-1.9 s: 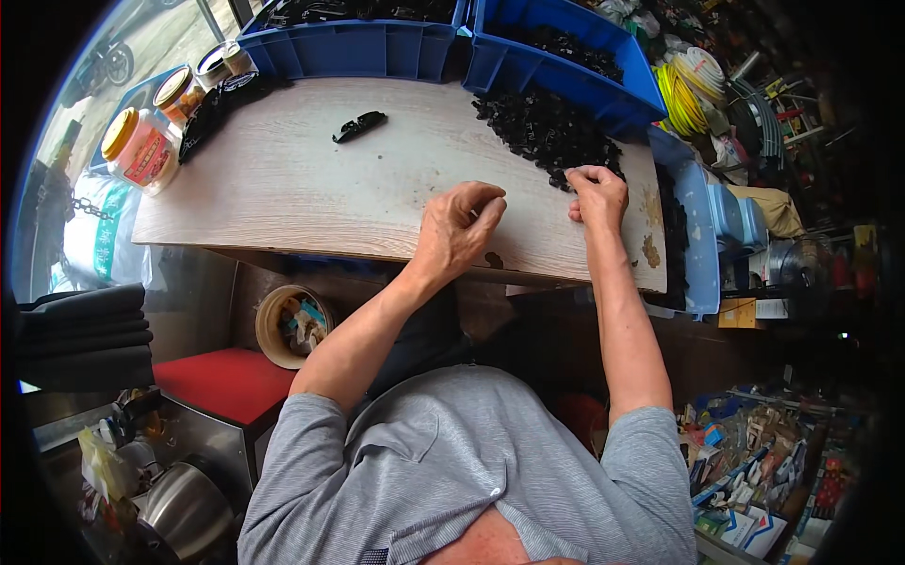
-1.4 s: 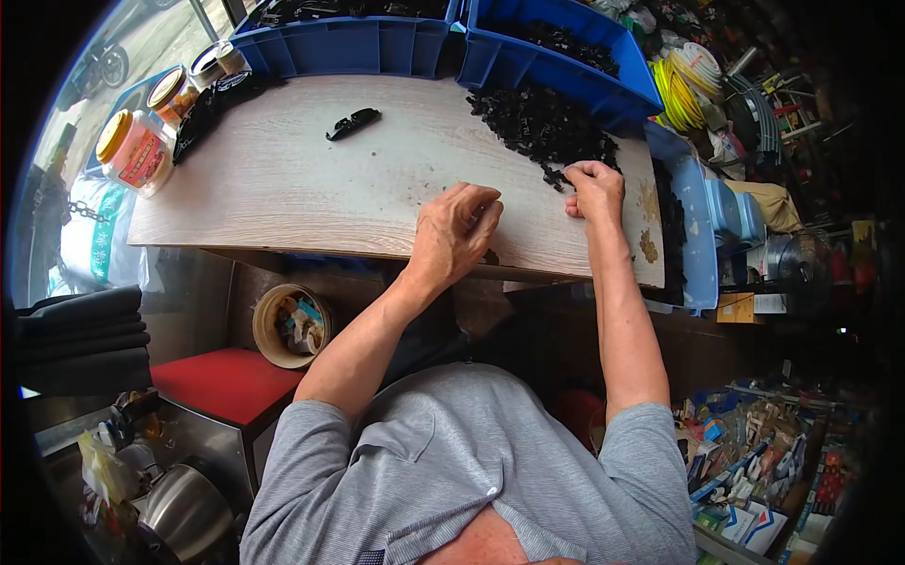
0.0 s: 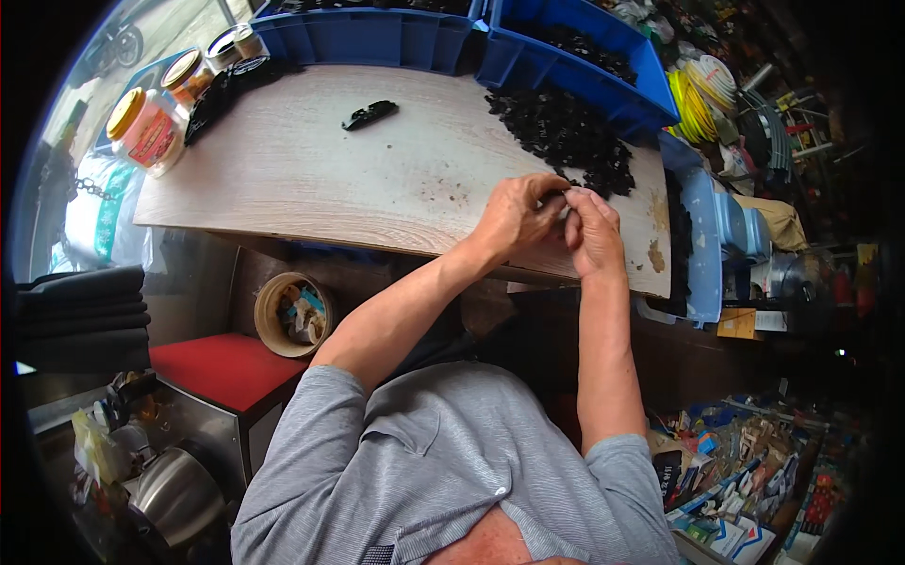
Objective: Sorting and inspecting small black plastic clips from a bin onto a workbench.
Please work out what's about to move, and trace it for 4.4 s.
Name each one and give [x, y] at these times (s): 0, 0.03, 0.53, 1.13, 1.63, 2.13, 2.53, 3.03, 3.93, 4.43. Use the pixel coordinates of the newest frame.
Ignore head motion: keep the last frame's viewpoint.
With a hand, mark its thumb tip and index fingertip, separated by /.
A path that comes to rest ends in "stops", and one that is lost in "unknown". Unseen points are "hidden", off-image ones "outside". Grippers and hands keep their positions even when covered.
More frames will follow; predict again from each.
long black plastic clip body: [371, 114] [371, 114] [371, 114] [416, 131] [508, 202] [518, 203] [518, 208] [528, 204] [530, 199] [543, 201]
long black plastic clip body: hidden hidden hidden hidden hidden hidden hidden hidden [338, 92] [411, 124]
bunch of long black clip bodies: [231, 85] [231, 85] [231, 85] [231, 85] [231, 85] [231, 85] [231, 85] [231, 85] [307, 93] [347, 90]
small black plastic clip: [564, 194] [563, 194] [540, 188] [533, 186] [528, 199] hidden hidden hidden hidden hidden
left hand: [559, 195]/[563, 178] [560, 196]/[564, 179] [533, 175]/[532, 186] [411, 143]/[407, 129] [523, 213]/[524, 201] [517, 190]/[516, 198] [512, 195]/[513, 202] [288, 94]/[262, 73] [285, 122]/[282, 98] [356, 142]/[358, 114]
right hand: [572, 189]/[567, 190] [571, 189]/[566, 191] [544, 197]/[544, 189] [545, 189]/[542, 186] [541, 200]/[543, 192] [535, 190]/[534, 188] [528, 195]/[537, 219] [545, 195]/[549, 220] [548, 193]/[552, 217] [567, 198]/[561, 219]

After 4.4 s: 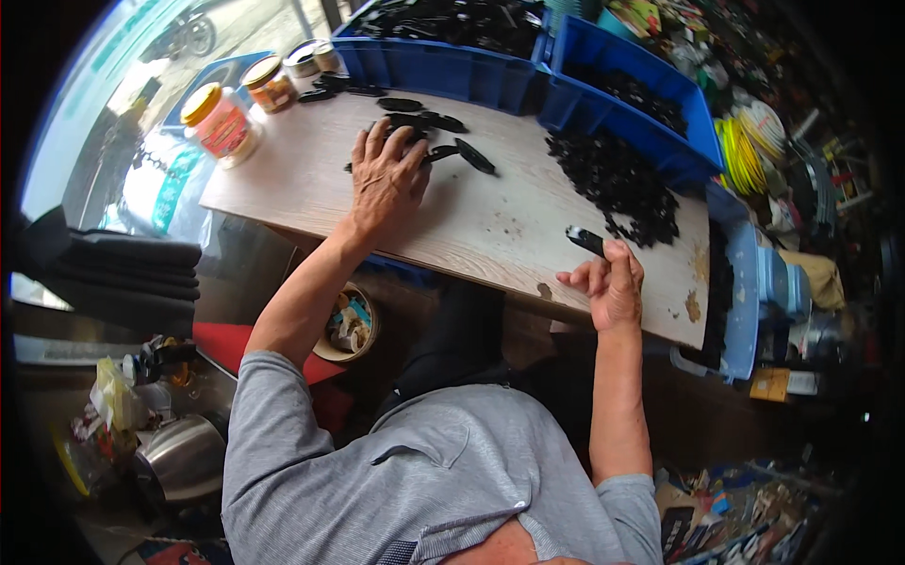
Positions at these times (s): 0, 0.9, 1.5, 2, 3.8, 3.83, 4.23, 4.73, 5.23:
long black plastic clip body: hidden [502, 203] [501, 206] [501, 206] [567, 256] [566, 255] [579, 261] [577, 265] [609, 261]
small black plastic clip: hidden hidden [617, 231] [590, 248] [582, 254] [581, 253] hidden hidden hidden
left hand: [422, 167]/[426, 141] [486, 225]/[497, 214] [576, 255]/[570, 248] [581, 240]/[583, 244] [581, 265]/[580, 260] [582, 265]/[581, 260] [570, 248]/[569, 256] [571, 256]/[571, 262] [580, 258]/[577, 248]
right hand: [611, 241]/[605, 261] [642, 237]/[641, 242] [616, 239]/[620, 243] [592, 257]/[596, 250] [594, 254]/[595, 248] [594, 254]/[595, 247] [593, 245]/[585, 259] [590, 251]/[588, 274] [633, 252]/[622, 277]

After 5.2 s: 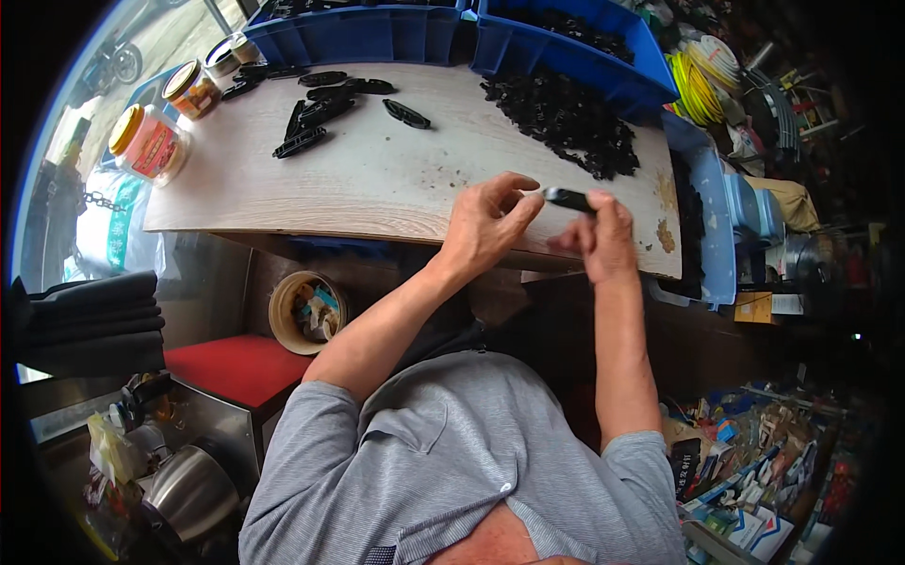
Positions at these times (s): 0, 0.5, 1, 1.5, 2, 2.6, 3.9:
long black plastic clip body: [407, 114] [407, 114] [407, 114] [407, 114] [400, 107] [417, 122] [548, 209]
small black plastic clip: hidden hidden [566, 156] [565, 187] [565, 199] [570, 193] hidden
left hand: [539, 202]/[533, 192] [556, 164]/[558, 158] [555, 175]/[557, 167] [559, 182]/[561, 184] [432, 144]/[439, 113] [409, 134]/[408, 117] [539, 199]/[543, 205]
right hand: [595, 189]/[588, 216] [670, 199]/[657, 205] [598, 183]/[598, 188] [573, 188]/[571, 184] [581, 194]/[576, 195] [586, 189]/[580, 192] [556, 199]/[565, 223]

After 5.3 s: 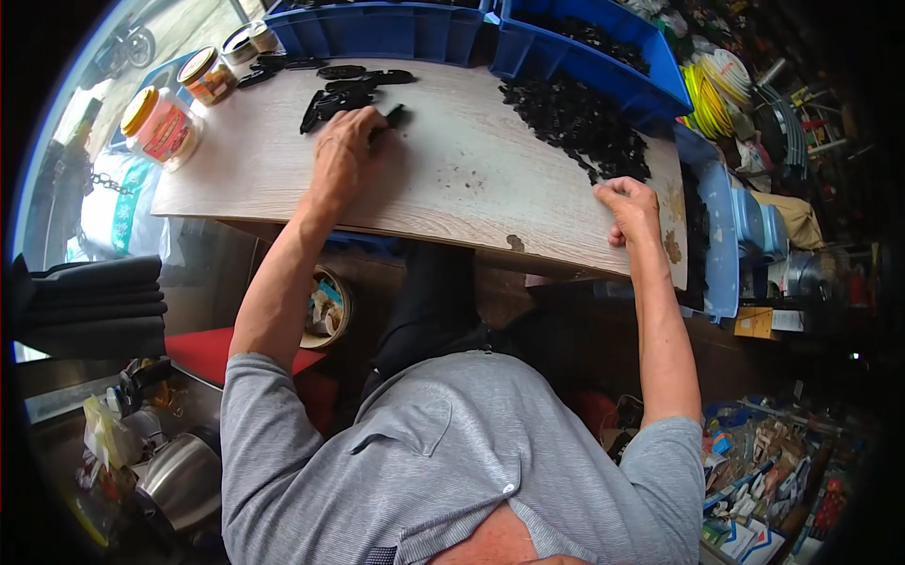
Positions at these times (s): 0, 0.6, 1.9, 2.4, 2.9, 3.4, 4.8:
long black plastic clip body: [385, 123] [407, 131] [412, 129] [531, 204] [543, 202] [539, 203] hidden
small black plastic clip: [594, 179] [569, 190] [559, 197] [551, 198] hidden hidden hidden
left hand: [390, 135]/[381, 126] [540, 203]/[545, 175] [405, 144]/[399, 119] [543, 214]/[539, 201] [540, 203]/[540, 200] [530, 196]/[530, 203] [528, 215]/[530, 207]
right hand: [596, 186]/[602, 192] [581, 192]/[576, 201] [574, 193]/[571, 196] [563, 199]/[563, 192] [556, 197]/[556, 190] [551, 195]/[549, 210] [586, 172]/[590, 170]

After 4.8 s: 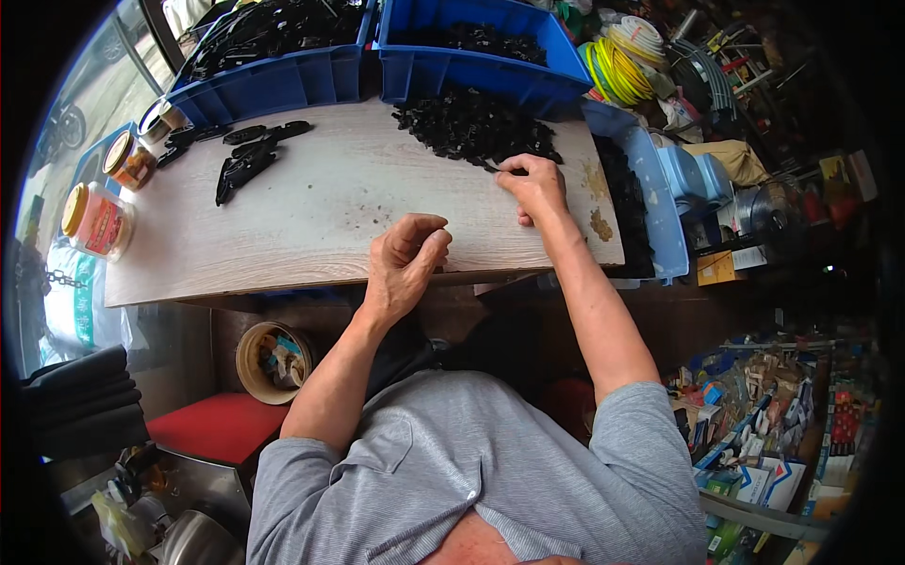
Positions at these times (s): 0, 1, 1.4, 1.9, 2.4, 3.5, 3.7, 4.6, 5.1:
long black plastic clip body: hidden hidden hidden hidden [284, 183] [344, 183] [348, 191] [438, 216] [451, 216]
small black plastic clip: [493, 169] [455, 194] [462, 199] [463, 198] [465, 200] [466, 199] [469, 199] [454, 207] hidden
left hand: [443, 235]/[445, 226] [445, 184]/[450, 190] [392, 187]/[382, 171] [266, 169]/[257, 153] [280, 196]/[279, 177] [352, 209]/[348, 197] [340, 204]/[336, 191] [453, 220]/[452, 215] [444, 203]/[447, 213]
right hand: [500, 176]/[505, 173] [460, 205]/[465, 191] [469, 205]/[472, 196] [475, 202]/[475, 195] [476, 203]/[477, 196] [479, 202]/[479, 197] [482, 202]/[482, 198] [466, 210]/[467, 200] [463, 209]/[462, 201]

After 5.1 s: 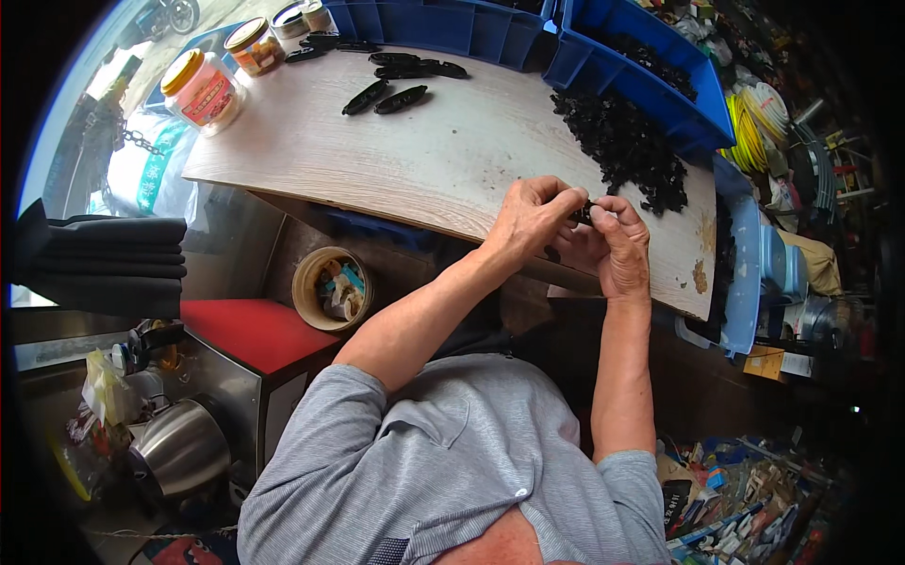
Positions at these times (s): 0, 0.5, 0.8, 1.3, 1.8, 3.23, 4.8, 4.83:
long black plastic clip body: [581, 212] [576, 211] [574, 217] [663, 230] hidden hidden hidden hidden
long black plastic clip body: [402, 99] [402, 99] [402, 99] [402, 99] [402, 99] [404, 91] [593, 221] [594, 222]
small black plastic clip: hidden hidden [614, 192] [614, 192] [617, 193] [609, 221] hidden hidden
left hand: [580, 197]/[577, 207] [570, 198]/[572, 205] [567, 202]/[570, 209] [602, 199]/[596, 186] [603, 200]/[606, 193] [405, 114]/[392, 94] [586, 213]/[586, 219] [587, 214]/[586, 221]
right hand: [595, 210]/[595, 202] [592, 205]/[590, 207] [583, 208]/[585, 232] [683, 234]/[676, 250] [680, 231]/[675, 233] [622, 216]/[618, 221] [604, 214]/[604, 237] [604, 215]/[606, 238]

